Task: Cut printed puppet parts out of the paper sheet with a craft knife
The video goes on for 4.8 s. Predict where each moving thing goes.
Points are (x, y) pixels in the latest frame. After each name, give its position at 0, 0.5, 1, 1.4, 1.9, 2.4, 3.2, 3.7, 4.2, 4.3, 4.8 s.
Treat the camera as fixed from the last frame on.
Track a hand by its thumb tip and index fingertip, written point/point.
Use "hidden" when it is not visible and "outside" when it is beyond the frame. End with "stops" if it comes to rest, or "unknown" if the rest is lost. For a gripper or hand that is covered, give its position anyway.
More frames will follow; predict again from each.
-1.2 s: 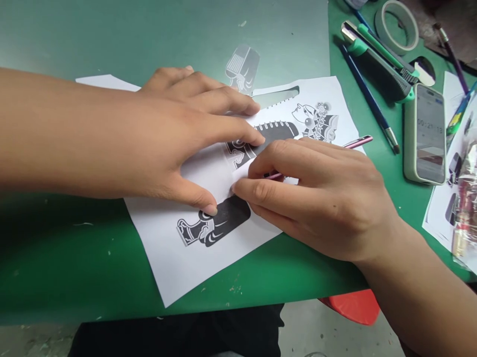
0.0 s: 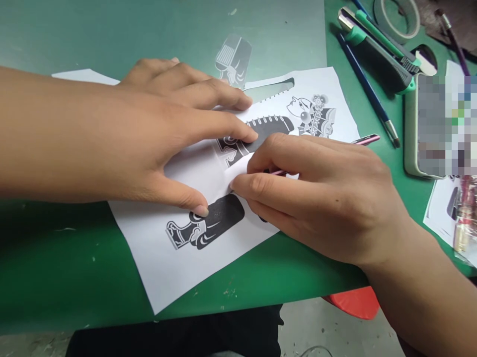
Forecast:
slim craft knife with pink handle: (294, 169) (287, 182) (287, 198) (287, 200) (286, 208) (285, 212) (283, 223) (281, 229) (274, 239) (273, 239) (269, 243)
left hand: (225, 184)/(250, 140) (210, 201)/(250, 138) (207, 210)/(250, 139) (209, 206)/(252, 137) (207, 209)/(252, 138) (207, 210)/(249, 138) (208, 206)/(252, 140) stops
right hand: (253, 180)/(246, 194) (263, 186)/(263, 208) (261, 192)/(261, 213) (263, 193)/(255, 207) (262, 197)/(245, 201) (266, 200)/(249, 206) (274, 210)/(257, 228) (272, 213)/(255, 228) (271, 217)/(254, 236) (271, 217)/(254, 236) (276, 224)/(252, 234)

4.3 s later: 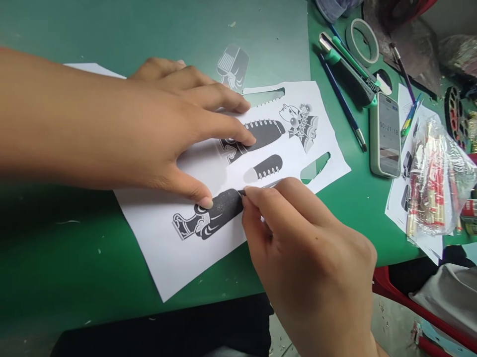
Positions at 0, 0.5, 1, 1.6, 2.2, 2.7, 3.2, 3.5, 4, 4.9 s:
slim craft knife with pink handle: (271, 226) (268, 230) (270, 232) (271, 236) (273, 240) (274, 242) (273, 246) (272, 248) (270, 250) (268, 249)
left hand: (209, 199)/(250, 144) (210, 196)/(251, 144) (211, 200)/(249, 144) (209, 198)/(250, 144) (210, 201)/(250, 145) (215, 198)/(251, 143) (219, 202)/(242, 135) (220, 204)/(245, 135) (222, 205)/(243, 137) (218, 199)/(248, 135)
right hand: (269, 206)/(254, 225) (273, 213)/(252, 223) (271, 216)/(251, 217) (274, 217)/(258, 238) (279, 228)/(256, 229) (277, 228)/(259, 253) (268, 222)/(257, 250) (264, 222)/(253, 239) (264, 223)/(250, 233) (260, 224)/(249, 238)

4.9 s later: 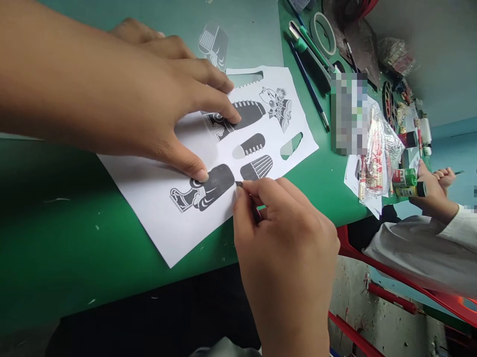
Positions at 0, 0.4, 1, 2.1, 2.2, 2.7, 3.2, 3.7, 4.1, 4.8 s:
white paper sheet with printed puppet parts: (212, 146) (212, 146) (212, 146) (220, 125) (212, 114) (213, 127) (213, 133) stops
slim craft knife with pink handle: (258, 214) (258, 216) (300, 172) (400, 251) (338, 198) (264, 151) (263, 153) (266, 152) (269, 162) (267, 164)
left hand: (209, 178)/(231, 118) (198, 171)/(223, 115) (199, 175)/(250, 134) (186, 20)/(203, 40) outside/(183, 30) (172, 143)/(210, 112) (148, 180)/(206, 121) (192, 178)/(232, 124) (198, 174)/(235, 126) (199, 176)/(234, 127)
right hand: (250, 194)/(241, 208) (247, 195)/(240, 211) (289, 170)/(282, 167) (352, 223)/(371, 224) (322, 195)/(319, 193) (223, 160)/(205, 173) (244, 136)/(229, 150) (250, 143)/(236, 154) (233, 167)/(223, 178) (226, 178)/(217, 176)

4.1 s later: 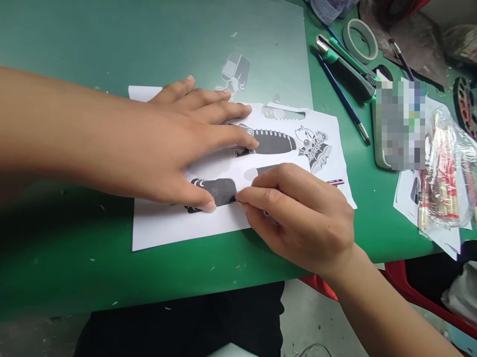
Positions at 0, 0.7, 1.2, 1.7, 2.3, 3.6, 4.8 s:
slim craft knife with pink handle: (291, 190) (288, 192) (289, 189) (290, 185) (281, 179) (291, 153) (278, 196)
left hand: (216, 199)/(255, 149) (217, 201)/(254, 149) (214, 205)/(250, 147) (217, 202)/(251, 147) (220, 203)/(254, 149) (216, 204)/(246, 137) (200, 203)/(255, 147)
right hand: (251, 193)/(241, 204) (243, 204)/(235, 200) (246, 199)/(236, 198) (249, 199)/(239, 198) (253, 191)/(242, 198) (251, 188)/(245, 192) (235, 204)/(226, 209)

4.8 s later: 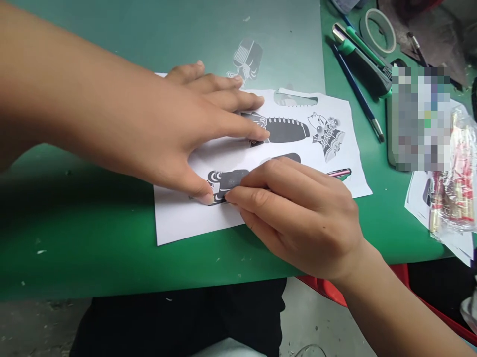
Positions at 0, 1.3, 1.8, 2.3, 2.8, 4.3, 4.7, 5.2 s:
slim craft knife with pink handle: (291, 186) (280, 182) (276, 183) (278, 182) (285, 181) (298, 177) (305, 174) (298, 194)
left hand: (207, 191)/(267, 135) (209, 202)/(263, 141) (212, 198)/(263, 144) (214, 194)/(260, 143) (211, 201)/(265, 142) (204, 195)/(261, 137) (191, 175)/(249, 135) (218, 191)/(263, 142)
right hand: (244, 194)/(233, 200) (237, 192)/(234, 206) (244, 187)/(242, 206) (249, 185)/(246, 203) (260, 182)/(253, 200) (271, 180)/(265, 199) (277, 176)/(270, 196) (270, 175)/(255, 190)

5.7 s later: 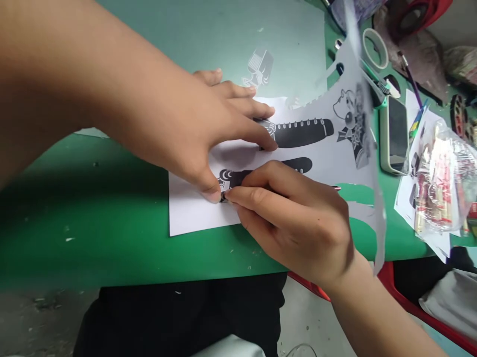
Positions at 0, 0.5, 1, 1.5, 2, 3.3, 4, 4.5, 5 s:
white paper sheet with printed puppet parts: (265, 155) (265, 155) (265, 155) (265, 155) (265, 155) (265, 155) (265, 155) (254, 143) hidden
slim craft knife with pink handle: (282, 193) (276, 194) (275, 193) (276, 192) (280, 191) (305, 196) (300, 187) (355, 156) (400, 114)
left hand: (221, 188)/(264, 140) (218, 194)/(263, 139) (230, 189)/(266, 141) (212, 180)/(256, 144) (214, 196)/(270, 148) (216, 194)/(267, 146) (217, 199)/(268, 148) (227, 156)/(244, 76) unknown
right hand: (244, 195)/(232, 205) (238, 191)/(230, 205) (238, 192)/(231, 206) (243, 196)/(233, 204) (250, 193)/(240, 204) (280, 183)/(265, 194) (267, 184)/(255, 194) (341, 139)/(327, 138) unknown

